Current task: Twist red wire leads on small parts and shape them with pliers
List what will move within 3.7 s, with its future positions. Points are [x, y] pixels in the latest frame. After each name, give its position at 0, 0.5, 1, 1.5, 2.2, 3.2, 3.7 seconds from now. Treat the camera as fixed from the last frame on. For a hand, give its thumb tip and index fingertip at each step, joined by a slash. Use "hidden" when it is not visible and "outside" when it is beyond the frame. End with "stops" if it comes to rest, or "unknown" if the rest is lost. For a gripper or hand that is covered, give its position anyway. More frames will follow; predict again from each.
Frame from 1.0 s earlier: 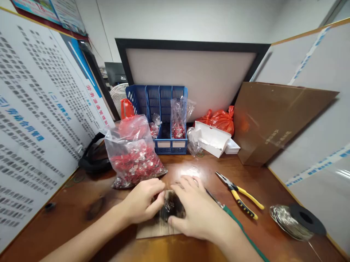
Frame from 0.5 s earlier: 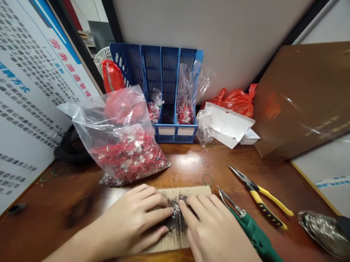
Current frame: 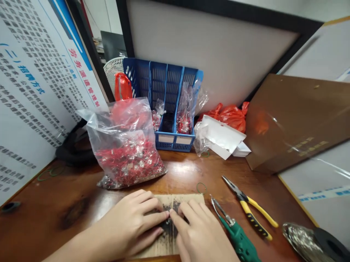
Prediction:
left hand: [162, 224]/[171, 217] [170, 217]/[173, 217] [173, 220]/[177, 219] [174, 221]/[178, 215] [169, 218]/[176, 217] [166, 218]/[175, 212] [167, 214]/[173, 215]
right hand: [185, 229]/[175, 223] [189, 214]/[178, 216] [198, 194]/[189, 191] [202, 155]/[206, 156] [194, 167]/[190, 166] [182, 208]/[177, 215] [191, 197]/[181, 195]

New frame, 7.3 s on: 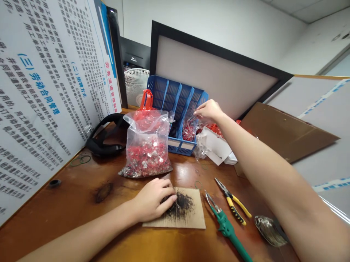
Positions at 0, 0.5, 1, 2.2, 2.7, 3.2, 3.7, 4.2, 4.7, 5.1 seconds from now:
small part with red wire leads: hidden [210, 158] [184, 198] [189, 197] [184, 199] [184, 195] [182, 199] [183, 200] [182, 201] [181, 202]
tiny metal piece: hidden hidden [177, 167] [190, 157] [185, 186] [177, 193] [179, 197] [181, 199] stops
left hand: [175, 198]/[175, 200] [173, 192]/[177, 194] [169, 187]/[173, 185] [185, 163]/[183, 162] [177, 190]/[174, 190] [174, 195]/[174, 198] [174, 199]/[176, 202] [174, 201]/[178, 202] [174, 202]/[176, 206] [174, 202]/[176, 205]

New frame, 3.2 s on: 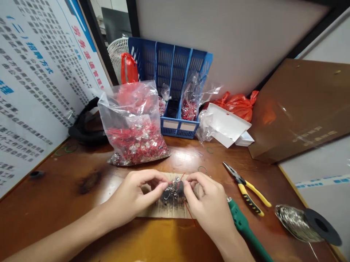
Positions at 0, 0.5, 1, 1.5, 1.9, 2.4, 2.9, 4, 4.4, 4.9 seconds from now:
small part with red wire leads: [182, 183] [178, 188] [179, 190] [177, 192] [176, 193] [174, 190] [172, 188] [170, 190] [169, 190] [169, 194]
tiny metal piece: [169, 183] [170, 188] [172, 191] [172, 193] [171, 194] [167, 190] [166, 189] hidden hidden hidden
left hand: [167, 184]/[169, 188] [167, 189]/[171, 192] [167, 191]/[173, 193] [167, 194]/[169, 197] [167, 193]/[169, 197] [164, 190]/[166, 193] [163, 190]/[169, 188] [163, 192]/[166, 194] [162, 194]/[165, 195] [162, 196]/[164, 199]
right hand: [185, 183]/[183, 186] [178, 192]/[178, 194] [179, 187]/[181, 195] [177, 189]/[178, 197] [177, 189]/[176, 198] [178, 192]/[175, 197] [176, 191]/[172, 195] [173, 193]/[170, 197] [172, 194]/[169, 198] [173, 197]/[169, 201]

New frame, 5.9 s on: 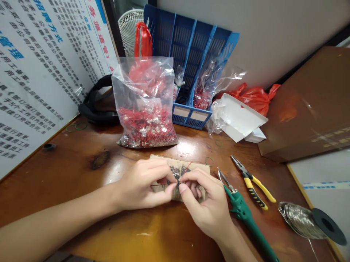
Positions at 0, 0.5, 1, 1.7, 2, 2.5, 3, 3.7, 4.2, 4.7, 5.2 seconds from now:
small part with red wire leads: [179, 183] [181, 179] [182, 181] [182, 181] [181, 180] [181, 181] [181, 181] [181, 181] [179, 182] [181, 176] [181, 176]
left hand: [173, 184]/[172, 186] [174, 180]/[173, 184] [179, 183]/[175, 188] [179, 185]/[177, 190] [179, 185]/[177, 190] [178, 184]/[176, 190] [178, 184]/[176, 189] [178, 185]/[176, 189] [176, 186]/[175, 190] [178, 178]/[178, 177] [179, 177]/[178, 178]
right hand: [184, 186]/[180, 187] [183, 184]/[181, 186] [184, 182]/[184, 190] [183, 181]/[181, 186] [183, 181]/[181, 186] [183, 182]/[181, 186] [182, 183]/[180, 186] [183, 183]/[181, 187] [182, 183]/[180, 187] [183, 178]/[180, 182] [183, 178]/[180, 181]

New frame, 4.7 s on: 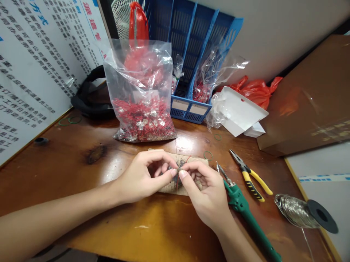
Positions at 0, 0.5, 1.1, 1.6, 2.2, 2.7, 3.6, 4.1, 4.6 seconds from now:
small part with red wire leads: [179, 170] [179, 170] [180, 169] [180, 170] [180, 171] [181, 174] [180, 177] [177, 177] [177, 175]
left hand: [176, 171]/[176, 171] [177, 171]/[177, 171] [177, 171]/[177, 171] [177, 171]/[177, 171] [176, 172]/[177, 172] [174, 175]/[178, 177] [177, 180]/[177, 185] [173, 181]/[173, 184] [171, 179]/[171, 181]
right hand: [182, 172]/[179, 176] [181, 172]/[178, 175] [181, 171]/[178, 175] [181, 171]/[179, 176] [183, 174]/[180, 178] [183, 177]/[182, 184] [182, 180]/[184, 190] [180, 180]/[181, 190] [179, 177]/[178, 186]

